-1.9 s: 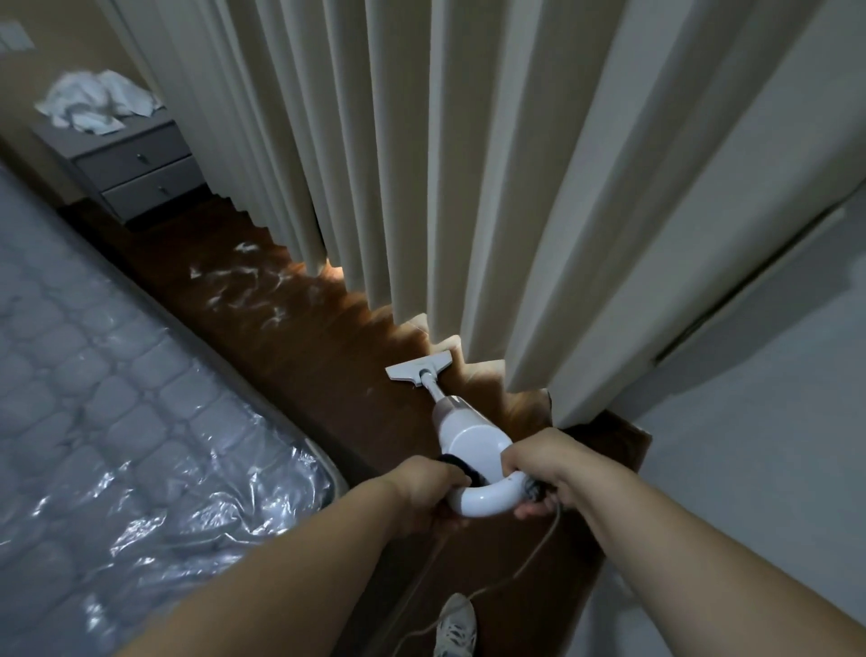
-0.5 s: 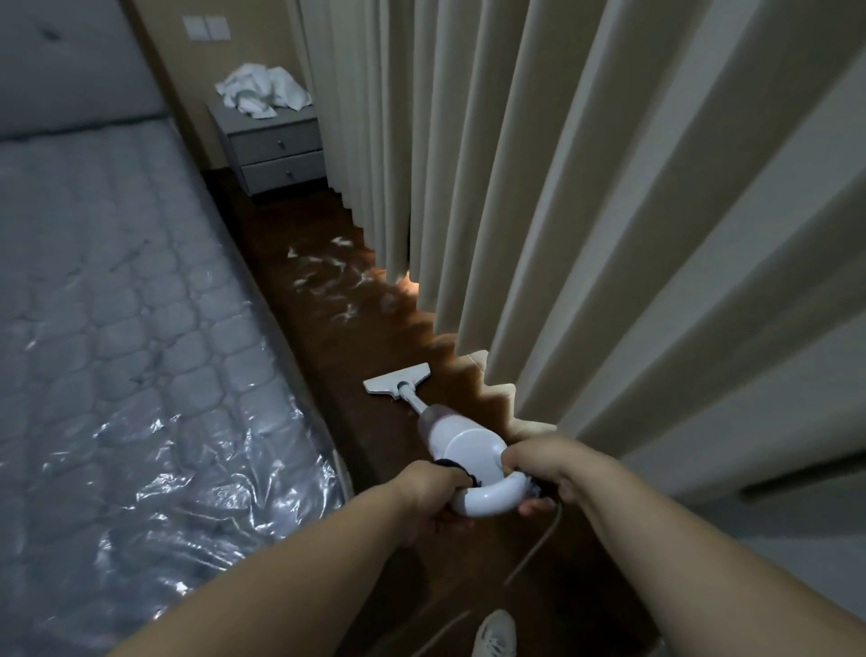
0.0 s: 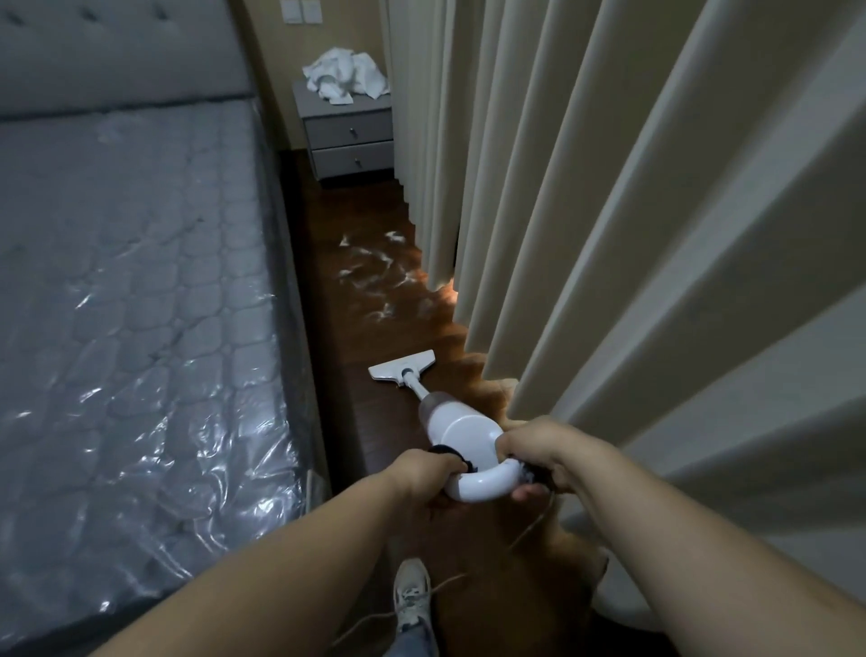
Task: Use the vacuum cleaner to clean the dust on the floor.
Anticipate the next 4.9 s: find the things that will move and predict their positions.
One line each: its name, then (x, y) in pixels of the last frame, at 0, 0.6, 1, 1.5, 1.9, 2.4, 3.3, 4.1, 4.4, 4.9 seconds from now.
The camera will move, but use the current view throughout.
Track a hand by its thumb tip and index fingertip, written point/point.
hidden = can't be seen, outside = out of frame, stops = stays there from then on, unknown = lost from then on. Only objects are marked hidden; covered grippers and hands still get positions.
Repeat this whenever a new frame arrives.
white corded stick vacuum cleaner: (453, 423) (500, 351) (533, 346) (489, 271) (459, 233) (464, 243) (525, 349) (407, 278) (384, 257) (372, 260)
left hand: (462, 469)/(457, 477) (512, 378)/(507, 384) (544, 376)/(545, 384) (498, 297)/(498, 306) (468, 254)/(466, 265) (472, 262)/(469, 274) (545, 388)/(546, 391) (410, 310)/(410, 319) (385, 285)/(385, 296) (372, 290)/(371, 299)
right hand: (514, 452)/(506, 443) (554, 373)/(555, 380) (581, 373)/(576, 378) (536, 291)/(534, 300) (498, 250)/(497, 260) (503, 264)/(503, 275) (584, 378)/(574, 384) (442, 302)/(441, 312) (414, 279)/(416, 289) (401, 282)/(403, 291)

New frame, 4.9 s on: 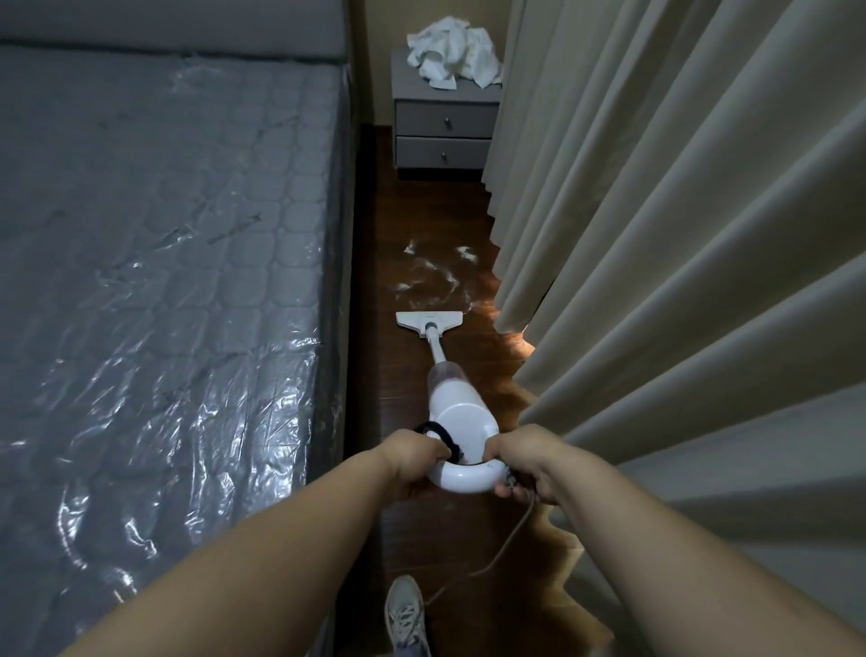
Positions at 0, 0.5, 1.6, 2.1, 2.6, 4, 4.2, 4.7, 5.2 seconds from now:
white corded stick vacuum cleaner: (455, 400) (474, 545) (415, 347) (396, 283) (384, 280) (521, 466) (506, 409) (482, 303) (487, 261)
left hand: (446, 452)/(440, 452) (469, 622)/(465, 620) (403, 394)/(401, 399) (385, 323)/(384, 332) (370, 316)/(371, 329) (506, 521)/(499, 529) (492, 460)/(483, 468) (467, 338)/(462, 344) (473, 290)/(468, 298)
right hand: (491, 458)/(489, 461) (533, 633)/(528, 617) (446, 399)/(443, 406) (418, 326)/(417, 334) (400, 322)/(403, 327) (562, 536)/(559, 541) (542, 470)/(541, 479) (509, 349)/(506, 354) (507, 301)/(508, 311)

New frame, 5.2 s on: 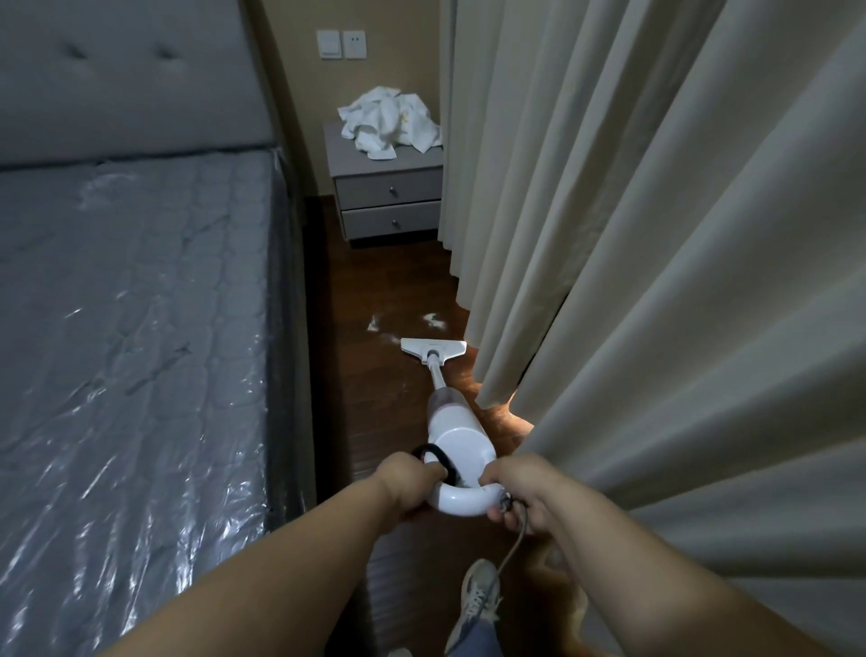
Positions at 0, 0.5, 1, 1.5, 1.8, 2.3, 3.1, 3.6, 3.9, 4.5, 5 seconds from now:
white corded stick vacuum cleaner: (453, 424) (482, 341) (487, 315) (492, 368) (474, 456) (475, 558) (504, 409) (495, 331) (492, 315) (498, 389) (470, 585)
left hand: (441, 467)/(437, 478) (471, 376)/(470, 387) (480, 345)/(476, 357) (488, 405)/(482, 420) (463, 503)/(455, 514) (465, 625)/(457, 633) (501, 458)/(497, 469) (487, 364)/(481, 376) (482, 344)/(478, 357) (487, 437)/(482, 443) (452, 651)/(445, 656)
right hand: (486, 481)/(489, 490) (512, 383)/(511, 387) (513, 353)/(511, 359) (528, 413)/(525, 409) (511, 522)/(513, 529) (531, 650)/(529, 650) (544, 466)/(543, 476) (518, 369)/(525, 372) (511, 347)/(513, 354) (527, 436)/(532, 443) outside

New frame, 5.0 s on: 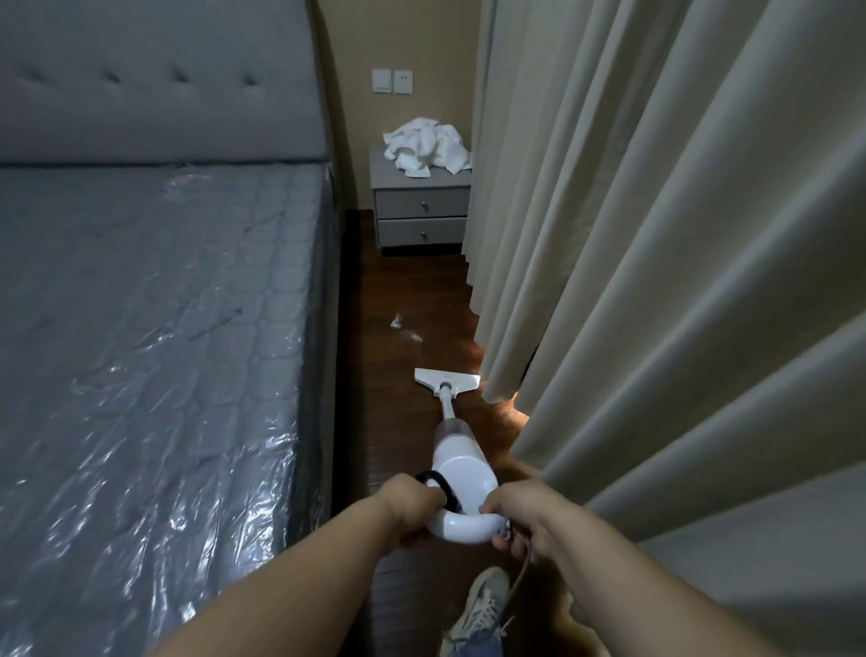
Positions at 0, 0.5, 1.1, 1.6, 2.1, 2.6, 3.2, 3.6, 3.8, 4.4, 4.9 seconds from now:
white corded stick vacuum cleaner: (459, 454) (437, 455) (455, 347) (453, 309) (433, 291) (397, 262) (410, 295) (443, 346) (445, 350) (421, 312) (395, 260)
left hand: (440, 498)/(434, 506) (421, 500)/(414, 509) (449, 384)/(444, 389) (449, 344)/(444, 353) (424, 323)/(422, 335) (390, 289)/(386, 302) (407, 323)/(403, 333) (443, 386)/(439, 391) (442, 390)/(437, 395) (419, 345)/(415, 355) (385, 290)/(381, 303)
right hand: (487, 514)/(487, 524) (465, 511)/(467, 516) (485, 385)/(486, 391) (482, 339)/(484, 346) (455, 320)/(458, 326) (413, 288)/(414, 290) (438, 326)/(438, 334) (479, 382)/(479, 391) (479, 388)/(481, 396) (448, 346)/(452, 353) (407, 285)/(407, 290)

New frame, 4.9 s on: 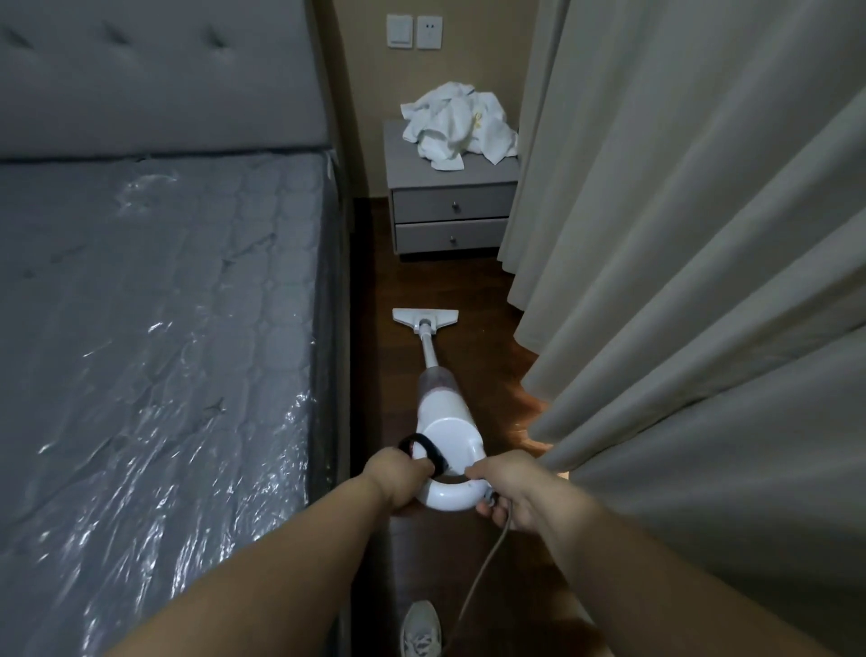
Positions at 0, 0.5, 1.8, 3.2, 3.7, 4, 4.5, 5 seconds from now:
white corded stick vacuum cleaner: (444, 409) (436, 406) outside (504, 380) (487, 436) (545, 608) outside outside
left hand: (429, 463)/(422, 474) (425, 464)/(422, 473) outside (494, 430)/(486, 443) (485, 500)/(478, 508) outside outside outside
right hand: (470, 473)/(470, 486) (467, 471)/(471, 480) outside (538, 443)/(537, 447) (538, 506)/(534, 514) outside outside outside

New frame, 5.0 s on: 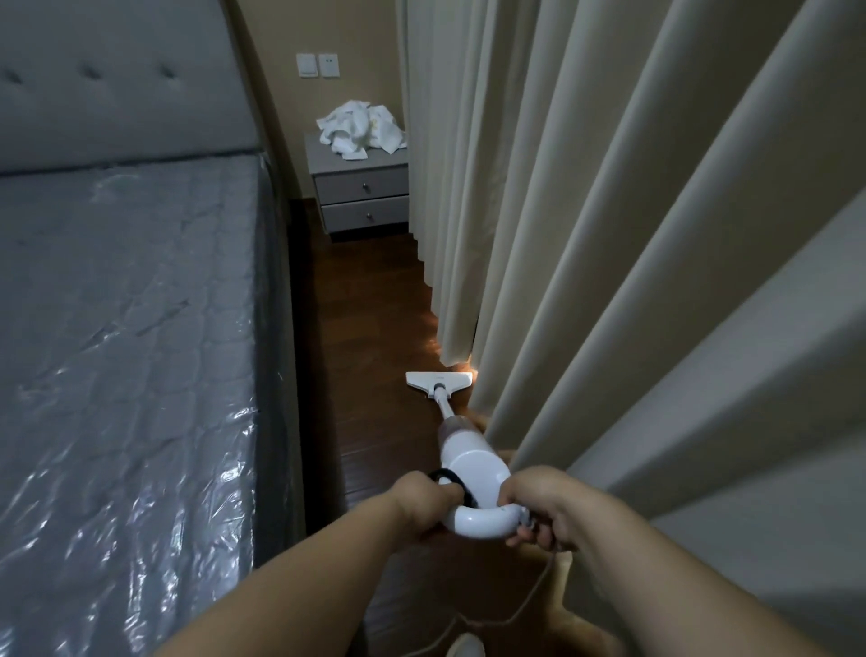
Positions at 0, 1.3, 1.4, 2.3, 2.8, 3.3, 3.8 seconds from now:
white corded stick vacuum cleaner: (464, 450) (488, 325) (482, 316) (400, 244) (420, 289) (416, 304) (349, 242)
left hand: (458, 494)/(450, 505) (479, 351)/(473, 368) (472, 342)/(467, 360) (382, 264)/(380, 281) (409, 319)/(408, 330) (422, 338)/(423, 341) (345, 266)/(346, 278)
right hand: (512, 510)/(513, 519) (511, 351)/(515, 362) (504, 343)/(508, 354) (407, 265)/(411, 278) (441, 318)/(444, 330) (459, 335)/(461, 344) (369, 267)/(371, 271)

